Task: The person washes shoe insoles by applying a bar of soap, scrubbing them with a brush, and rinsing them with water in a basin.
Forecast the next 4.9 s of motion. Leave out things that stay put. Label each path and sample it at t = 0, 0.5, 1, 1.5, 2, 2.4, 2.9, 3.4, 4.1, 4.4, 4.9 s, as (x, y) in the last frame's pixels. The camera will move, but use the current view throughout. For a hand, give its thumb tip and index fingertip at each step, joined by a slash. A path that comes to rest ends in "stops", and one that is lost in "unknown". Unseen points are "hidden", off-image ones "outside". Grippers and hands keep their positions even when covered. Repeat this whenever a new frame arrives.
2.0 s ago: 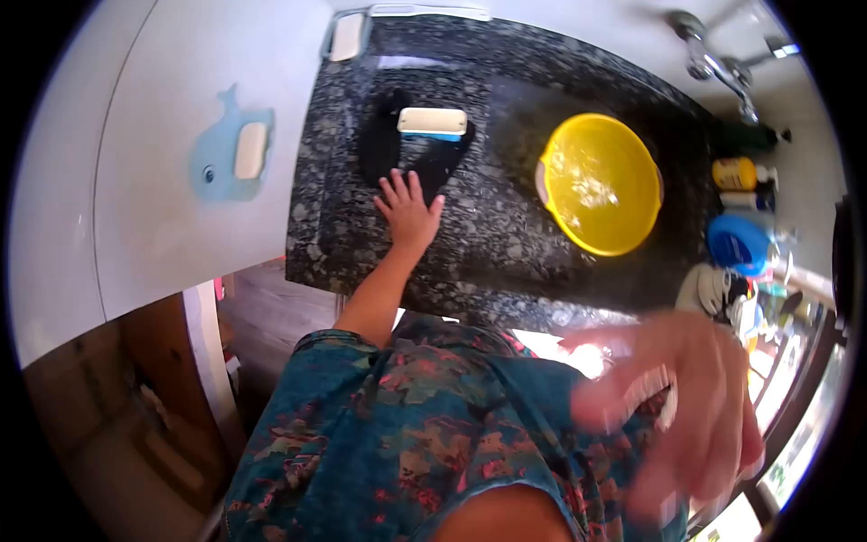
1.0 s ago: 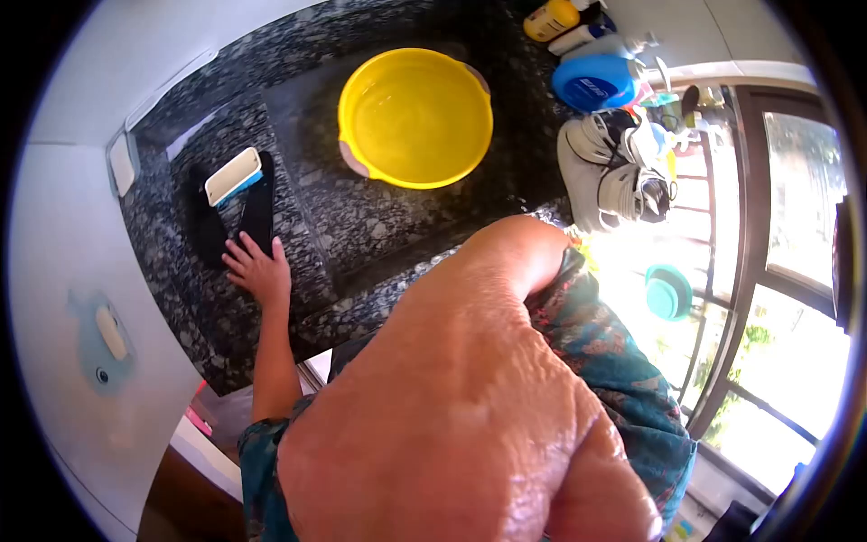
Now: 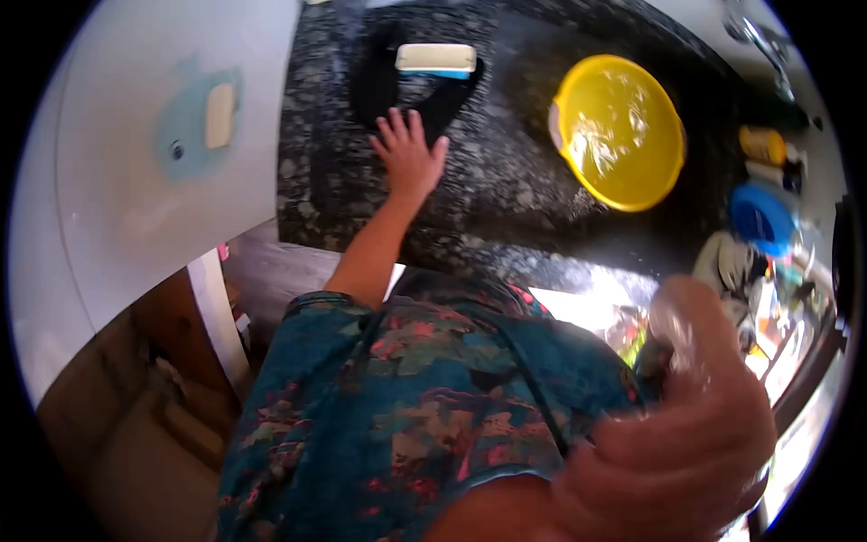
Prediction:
cream scrub brush with blue bristles: (436, 60) (436, 60) (426, 50) (437, 103) (459, 71) (464, 71) (625, 141) (459, 115) (511, 96) (621, 157) (450, 84)
black shoe insole: (375, 84) (383, 87) (383, 83) (378, 80) (381, 78) (384, 76) (389, 78) (400, 85) (401, 79) (400, 84) (408, 96)
black shoe insole: (446, 103) (450, 106) (449, 106) (454, 75) (450, 87) (447, 96) (455, 92) (473, 94) (467, 76) (461, 88) (451, 121)
left hand: (445, 140)/(414, 112) (433, 136)/(420, 123) (444, 121)/(428, 92) (423, 120)/(401, 98) unknown
right hand: (667, 529)/(610, 524) (623, 116)/(617, 114) (424, 70)/(422, 49) (422, 119)/(414, 95) (447, 82)/(447, 59) (451, 84)/(450, 58) (640, 120)/(625, 112) (448, 127)/(448, 97) (510, 74)/(507, 68) (612, 131)/(627, 126) (435, 100)/(437, 73)

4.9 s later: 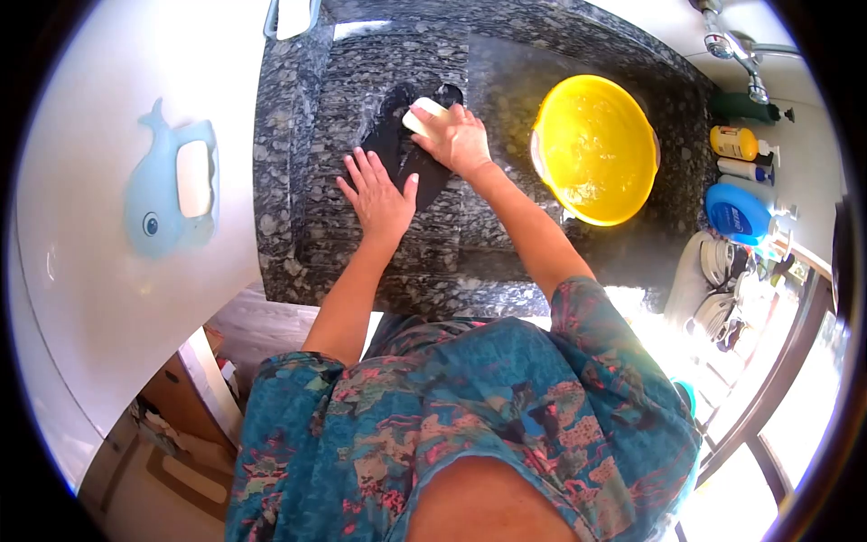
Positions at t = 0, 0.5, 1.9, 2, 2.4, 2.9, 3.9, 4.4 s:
cream scrub brush with blue bristles: (427, 118) (392, 99) (519, 138) (433, 146) (399, 144) (553, 109) (597, 164) (426, 123)
black shoe insole: (386, 135) (382, 139) (392, 124) (391, 124) (390, 117) (394, 125) (401, 144) (412, 135)
black shoe insole: (433, 160) (430, 157) (435, 143) (439, 141) (436, 128) (433, 146) (432, 158) (431, 108)
left hand: (412, 177)/(367, 154) (413, 173)/(369, 151) (414, 174)/(378, 146) (413, 175)/(378, 147) (411, 176)/(376, 152) (393, 156)/(375, 150) (439, 97)/(441, 86) (373, 126)/(350, 115)
right hand: (416, 139)/(416, 109) (382, 119)/(383, 104) (528, 116)/(493, 123) (433, 167)/(431, 132) (392, 161)/(390, 132) (573, 90)/(541, 90) (611, 144)/(597, 147) (417, 137)/(427, 113)

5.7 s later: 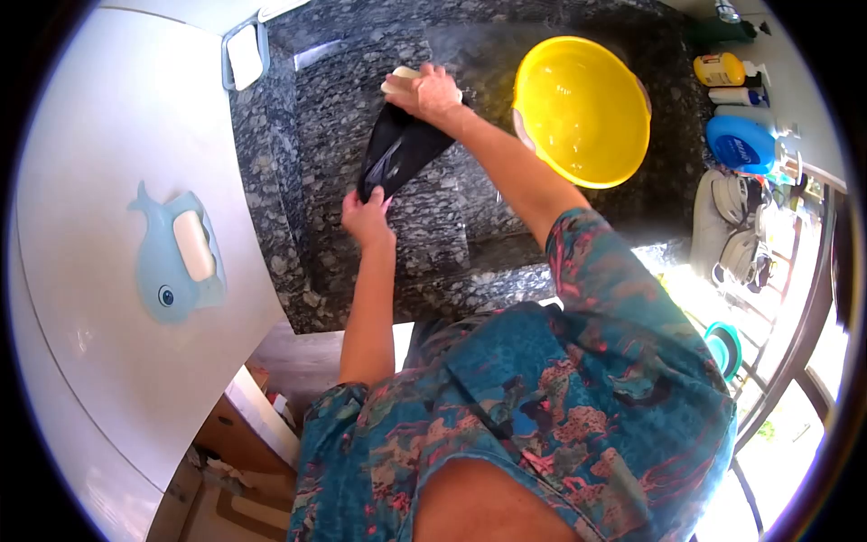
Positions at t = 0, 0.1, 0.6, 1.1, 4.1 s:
cream scrub brush with blue bristles: (410, 84) (396, 103) (538, 70) (462, 137) (384, 38)
black shoe insole: (410, 152) (404, 159) (399, 169) (400, 162) (515, 228)
black shoe insole: (383, 138) (377, 148) (371, 151) (376, 145) hidden
left hand: (377, 186)/(362, 185) (372, 191)/(357, 188) (354, 216)/(340, 212) (363, 197)/(347, 188) (448, 279)/(475, 275)
right hand: (390, 101)/(391, 81) (383, 127)/(376, 99) (537, 58)/(542, 42) (467, 143)/(457, 110) (685, 23)/(717, 29)

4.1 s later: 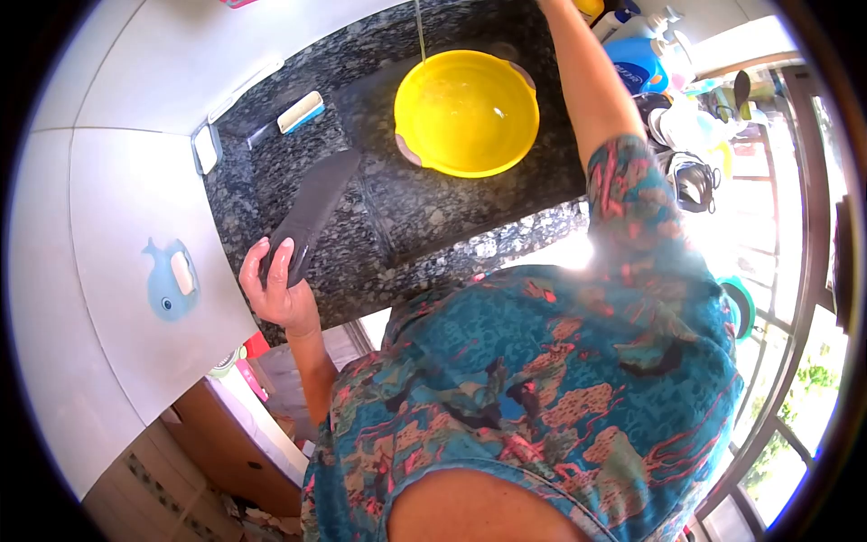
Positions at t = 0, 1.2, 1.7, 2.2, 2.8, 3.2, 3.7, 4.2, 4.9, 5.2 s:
black shoe insole: (313, 213) (420, 135) (447, 135) (453, 144) (440, 135) (428, 124) (451, 129) (449, 137) (370, 131) (323, 191)
black shoe insole: hidden (405, 102) (441, 111) (440, 118) (431, 112) (429, 86) (444, 100) (433, 108) (350, 103) (292, 192)
left hand: (282, 252)/(280, 242) (376, 134)/(364, 129) (418, 145)/(407, 141) (419, 148)/(408, 139) (412, 114)/(404, 110) (397, 102)/(394, 107) (417, 130)/(416, 141) (415, 139)/(399, 132) (326, 129)/(320, 132) (296, 225)/(292, 229)
right hand: outside (455, 107)/(465, 101) (453, 113)/(461, 84) (475, 117)/(468, 105) (461, 118)/(461, 106) (457, 108)/(459, 118) (457, 107)/(467, 89) (464, 121)/(461, 95) (467, 112)/(466, 110) (438, 112)/(433, 111)

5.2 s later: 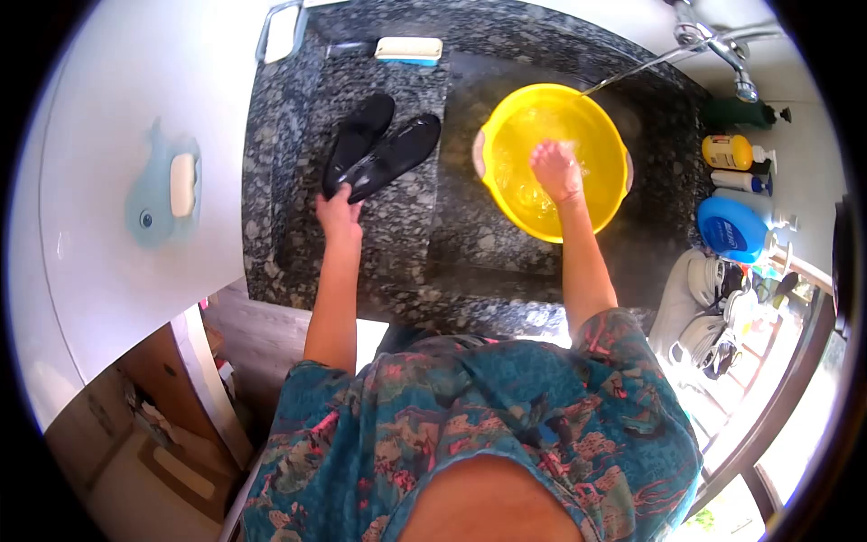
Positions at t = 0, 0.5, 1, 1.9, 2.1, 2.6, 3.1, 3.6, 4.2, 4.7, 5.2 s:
cream scrub brush with blue bristles: (409, 50) (409, 50) (398, 49) (544, 152) (558, 166) (395, 141) (397, 144) (397, 142) (396, 143) (396, 145) (387, 155)
black shoe insole: (393, 156) (376, 155) (384, 151) (397, 151) (397, 153) (387, 162) (384, 163) (381, 166) (379, 165) (378, 168) (388, 154)
black shoe insole: (358, 138) (338, 139) (337, 135) (357, 134) (359, 134) (349, 130) (347, 133) stops
left hand: (344, 179)/(334, 178) (354, 203)/(341, 175) (369, 204)/(362, 196) (366, 186)/(362, 179) (369, 185)/(361, 182) (371, 185)/(360, 183) (370, 179)/(360, 177) (365, 182)/(349, 181) (358, 201)/(357, 198) (352, 218)/(348, 213) (368, 191)/(340, 168)
right hand: (555, 148)/(552, 144) (433, 99)/(434, 94) (412, 56)/(412, 44) (539, 160)/(555, 143) (540, 173)/(563, 158) (395, 167)/(397, 131) (400, 168)/(399, 131) (399, 166)/(401, 129) (398, 166)/(404, 132) (398, 168)/(400, 133) (379, 181)/(381, 146)

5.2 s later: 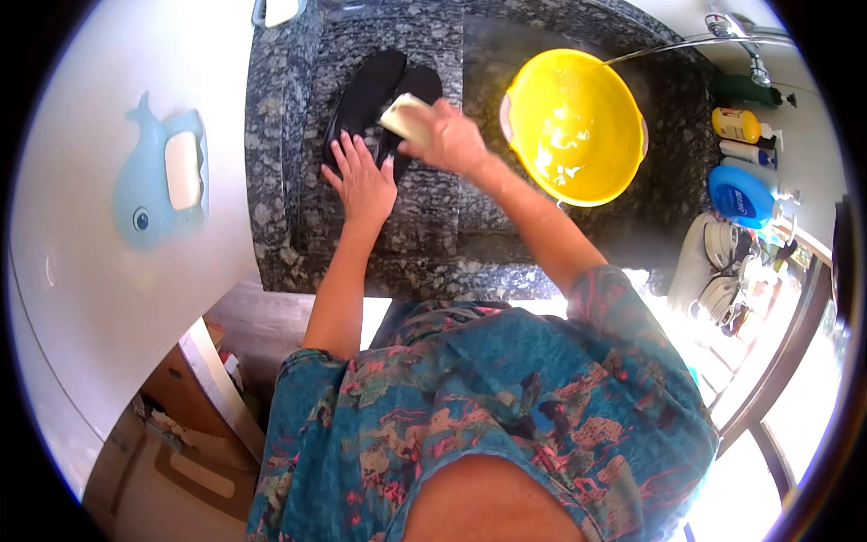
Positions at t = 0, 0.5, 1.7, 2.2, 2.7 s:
cream scrub brush with blue bristles: (410, 121) (396, 126) (472, 41) (522, 92) (408, 77)
black shoe insole: (408, 119) (411, 115) (414, 131) (415, 129) (408, 137)
left hand: (388, 160)/(354, 138) (395, 170)/(360, 144) (396, 178)/(364, 148) stops
right hand: (404, 149)/(404, 111) (398, 134)/(392, 104) (458, 65)/(472, 40) (508, 111)/(530, 84) (396, 103)/(398, 78)

